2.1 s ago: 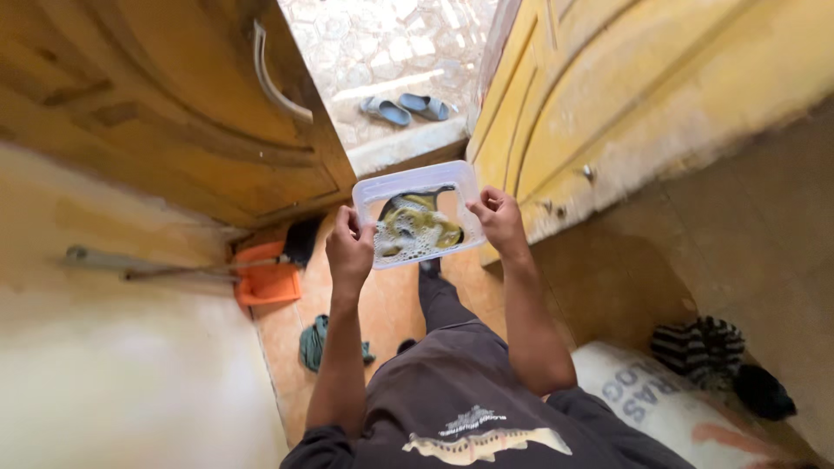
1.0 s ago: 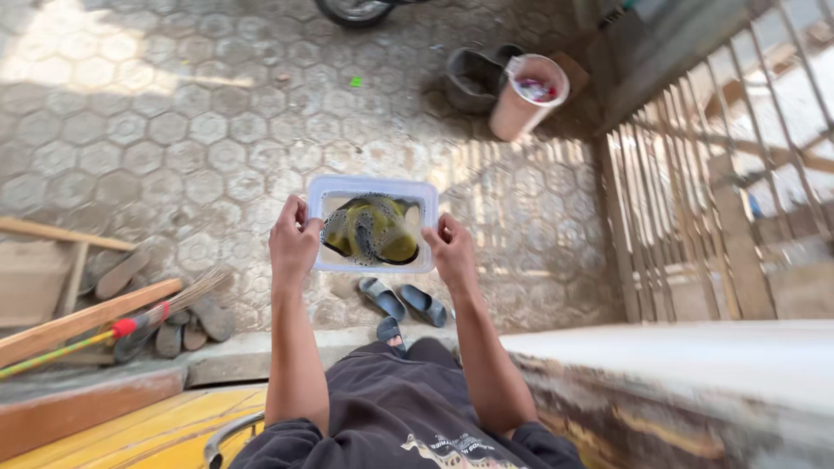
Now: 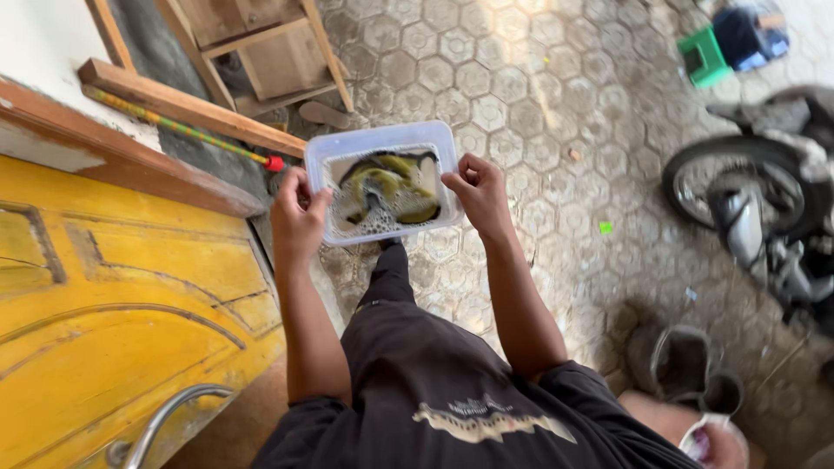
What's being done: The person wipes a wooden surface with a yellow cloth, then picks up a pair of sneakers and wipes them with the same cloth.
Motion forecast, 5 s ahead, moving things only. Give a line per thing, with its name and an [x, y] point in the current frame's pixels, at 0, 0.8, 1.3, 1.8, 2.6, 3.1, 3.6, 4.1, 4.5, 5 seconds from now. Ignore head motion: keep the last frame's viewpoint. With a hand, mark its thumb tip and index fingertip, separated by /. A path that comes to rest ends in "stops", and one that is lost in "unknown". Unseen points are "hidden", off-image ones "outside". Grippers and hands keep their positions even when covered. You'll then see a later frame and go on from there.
clear plastic tub: [383, 182] outside outside outside outside stops
yellow cloth with black trim: [387, 190] [387, 190] [387, 190] [387, 190] outside outside hidden hidden hidden hidden
left hand: [327, 191]/[311, 196] outside outside outside outside outside outside outside outside outside
right hand: [447, 175]/[460, 185] outside outside outside outside outside outside outside outside outside

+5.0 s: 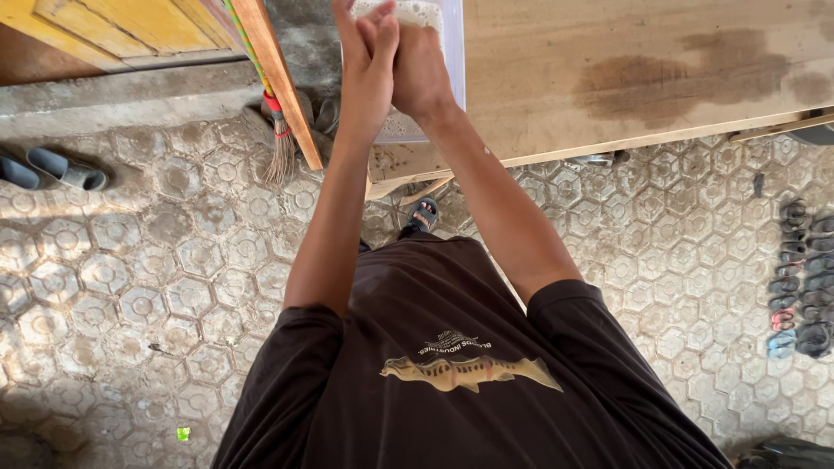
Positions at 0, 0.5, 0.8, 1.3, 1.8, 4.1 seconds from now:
yellow cloth with black trim: hidden [395, 66] [400, 38] [397, 44] [420, 44] [514, 36]
left hand: [391, 26]/outside [367, 23]/[394, 21] [378, 31]/[390, 19] [391, 61]/[354, 19] [414, 74]/[387, 29] [542, 139]/[548, 108]
right hand: [360, 35]/[374, 49] [404, 29]/outside [406, 46]/[387, 16] [375, 20]/[392, 67] [454, 13]/[429, 6] [471, 62]/[470, 35]

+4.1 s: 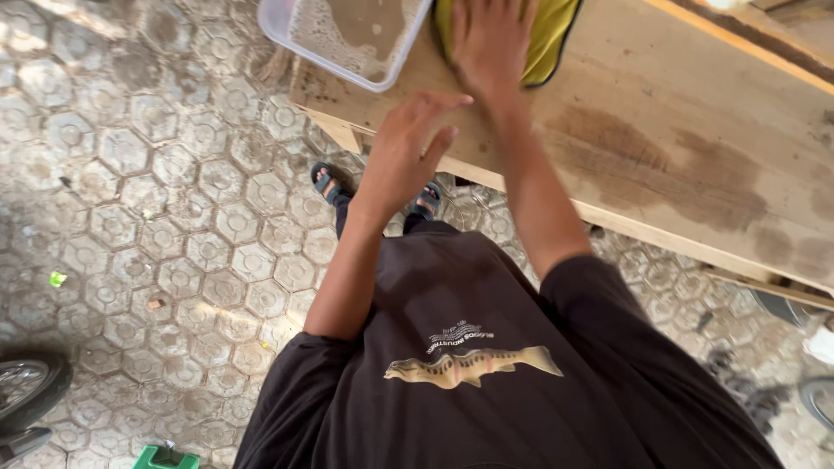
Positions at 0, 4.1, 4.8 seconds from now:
yellow cloth with black trim: [511, 29] [466, 78] [494, 94]
left hand: [453, 134]/[468, 99] [468, 99]/[482, 69] [476, 100]/[494, 72]
right hand: [451, 30]/[464, 1] [429, 102]/[434, 57] unknown

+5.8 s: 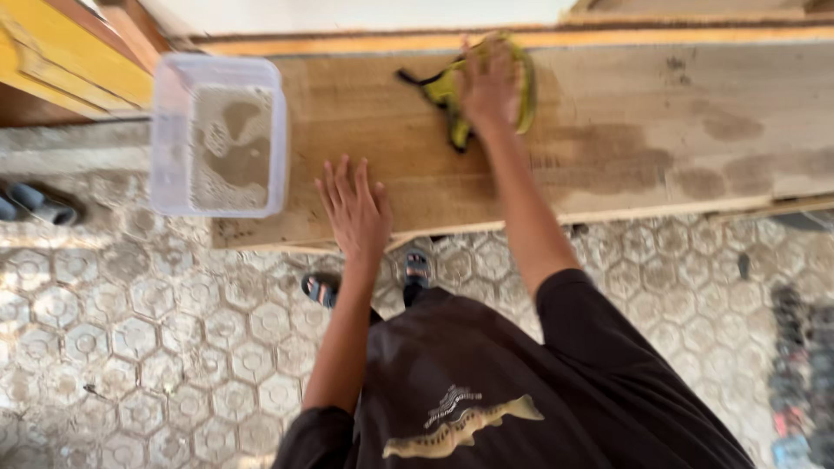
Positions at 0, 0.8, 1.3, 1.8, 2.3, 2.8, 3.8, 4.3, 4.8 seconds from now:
yellow cloth with black trim: [480, 91] [466, 124] [355, 145] [501, 108] [379, 186] [490, 133] [206, 165] [198, 150] [203, 120]
left hand: [378, 183]/[365, 158] [352, 183]/[357, 166] [349, 185]/[350, 167] [362, 180]/[364, 162] [382, 204]/[383, 185] [377, 236]/[380, 213] [134, 261]/[108, 232] [159, 174]/[153, 131] [191, 111]/[211, 104]
right hand: [456, 72]/[467, 39] [461, 120]/[471, 81] [339, 173]/[319, 138] [491, 92]/[503, 57] [357, 216]/[344, 177] [465, 128]/[463, 97] [216, 150]/[191, 133] [227, 159]/[218, 139] [189, 128]/[199, 121]

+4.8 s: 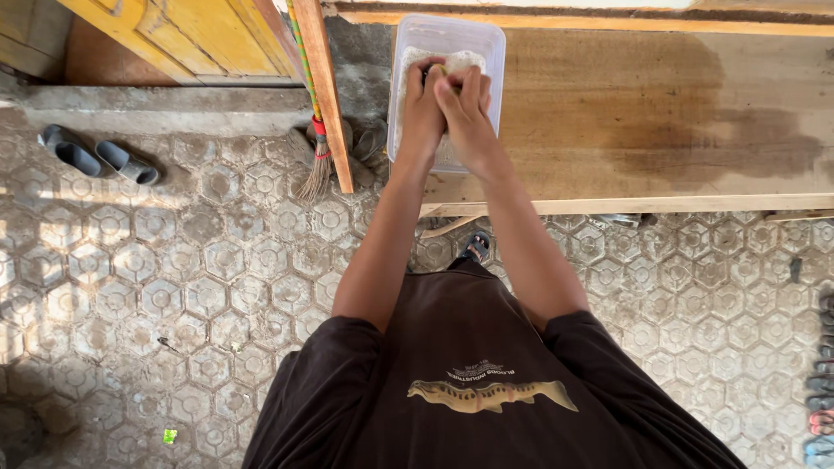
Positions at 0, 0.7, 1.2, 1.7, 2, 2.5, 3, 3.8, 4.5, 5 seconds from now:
yellow cloth with black trim: [440, 78] [447, 81] [440, 93] hidden hidden hidden [622, 170] outside [734, 151] [771, 126]
left hand: [432, 69]/[439, 64] [459, 78]/[431, 49] [460, 80]/[435, 46] [457, 89]/[444, 56] [463, 81]/[454, 62] [441, 68]/[439, 66] [635, 168]/[611, 137] [785, 239]/[779, 227] [711, 110]/[701, 79] [740, 117]/[722, 76]
right hand: [438, 84]/[437, 79] [436, 85]/[428, 81] [422, 95]/[422, 90] [419, 89]/[435, 92] [430, 69]/[433, 97] [428, 68]/[437, 96] [630, 160]/[628, 147] outside [731, 123]/[754, 98] unknown

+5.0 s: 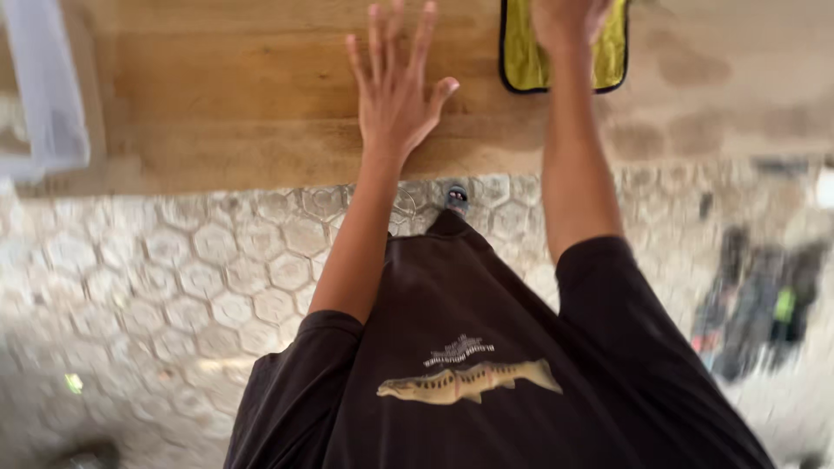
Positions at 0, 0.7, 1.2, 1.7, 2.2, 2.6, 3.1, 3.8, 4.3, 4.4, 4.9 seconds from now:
yellow cloth with black trim: [535, 80] [613, 28] [639, 116] [606, 50] [410, 97] [507, 116] [650, 109] [569, 19] [701, 22] [716, 36] [700, 93]
left hand: [458, 76]/[428, 13] [495, 136]/[521, 88] [519, 114]/[520, 87] [366, 150]/[363, 129] [389, 170]/[377, 145] [527, 162]/[505, 122] [618, 130]/[639, 88] [536, 55]/[521, 7] [685, 9]/outside [712, 22]/outside [693, 103]/[708, 62]

